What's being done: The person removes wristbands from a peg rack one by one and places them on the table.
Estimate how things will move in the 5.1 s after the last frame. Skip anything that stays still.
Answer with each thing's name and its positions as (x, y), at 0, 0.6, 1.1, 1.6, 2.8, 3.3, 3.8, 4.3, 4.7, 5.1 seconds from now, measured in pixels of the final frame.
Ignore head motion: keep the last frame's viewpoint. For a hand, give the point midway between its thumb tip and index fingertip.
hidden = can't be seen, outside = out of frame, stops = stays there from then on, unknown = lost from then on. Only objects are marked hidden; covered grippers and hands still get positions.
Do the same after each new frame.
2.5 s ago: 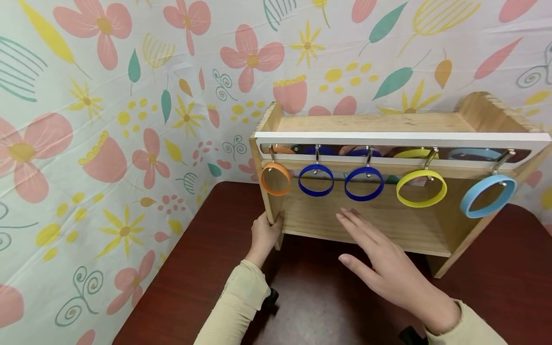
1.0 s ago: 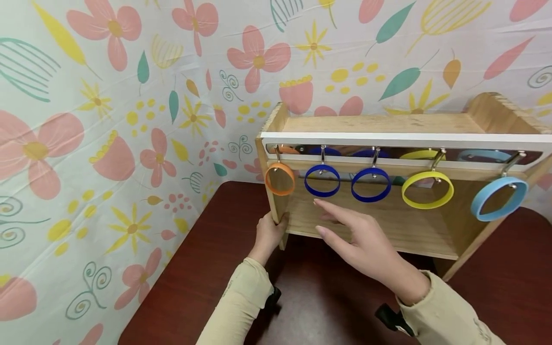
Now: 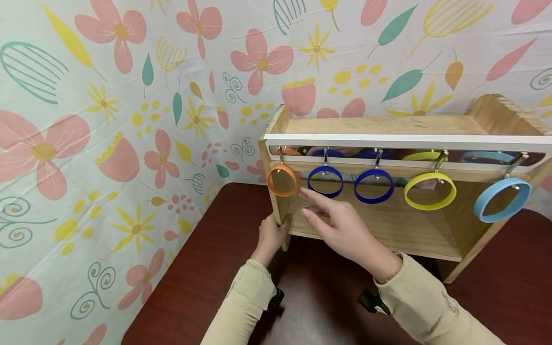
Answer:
orange wristband: (282, 180) (282, 180) (279, 182) (278, 181) (285, 197) (295, 211) (305, 220) (310, 227) (312, 233) (314, 240)
right hand: (310, 200) (306, 190) (296, 198) (294, 195) (308, 204) (319, 216) (329, 225) (333, 234) (335, 238) (337, 245)

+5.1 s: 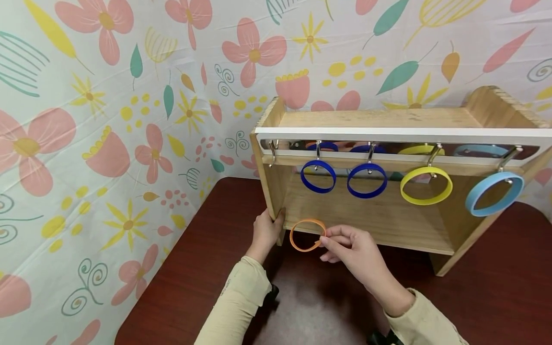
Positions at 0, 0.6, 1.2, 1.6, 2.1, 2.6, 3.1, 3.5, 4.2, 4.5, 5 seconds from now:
orange wristband: (308, 235) (306, 253) (309, 258) (307, 261) (305, 267) (301, 278) stops
right hand: (330, 239) (327, 255) (329, 260) (328, 263) (325, 267) (321, 276) (320, 277) (322, 273) (332, 260) (334, 257) (335, 245)

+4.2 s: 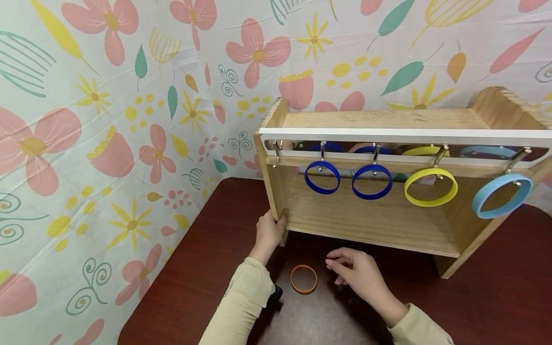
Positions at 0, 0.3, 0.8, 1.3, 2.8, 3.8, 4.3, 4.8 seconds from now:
right hand: (336, 262) (338, 258) (339, 247) (344, 236) (349, 203) (340, 196) (340, 197) (346, 192)

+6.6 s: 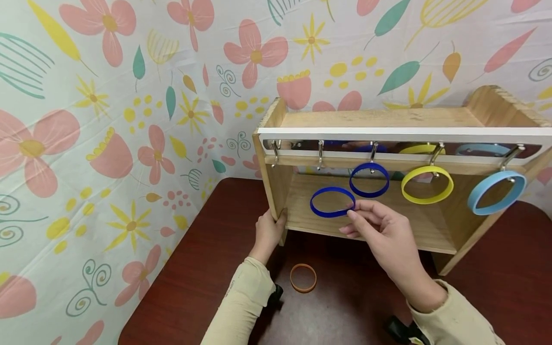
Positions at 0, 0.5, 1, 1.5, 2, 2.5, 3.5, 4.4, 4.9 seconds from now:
dark blue wristband: (333, 201) (338, 208) (341, 214) (344, 222) (347, 229) (347, 241) (346, 254) (338, 271) (334, 279)
right hand: (357, 211) (364, 217) (366, 223) (370, 231) (371, 238) (371, 247) (369, 261) (360, 275) (355, 283)

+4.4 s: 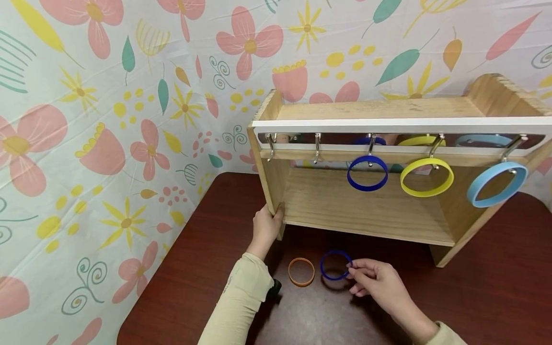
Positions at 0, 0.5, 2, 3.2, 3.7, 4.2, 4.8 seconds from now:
dark blue wristband: (336, 265) (332, 273) (332, 279) stops
right hand: (358, 268) (353, 276) (358, 267) (385, 211) (388, 196) (386, 193) (390, 194)

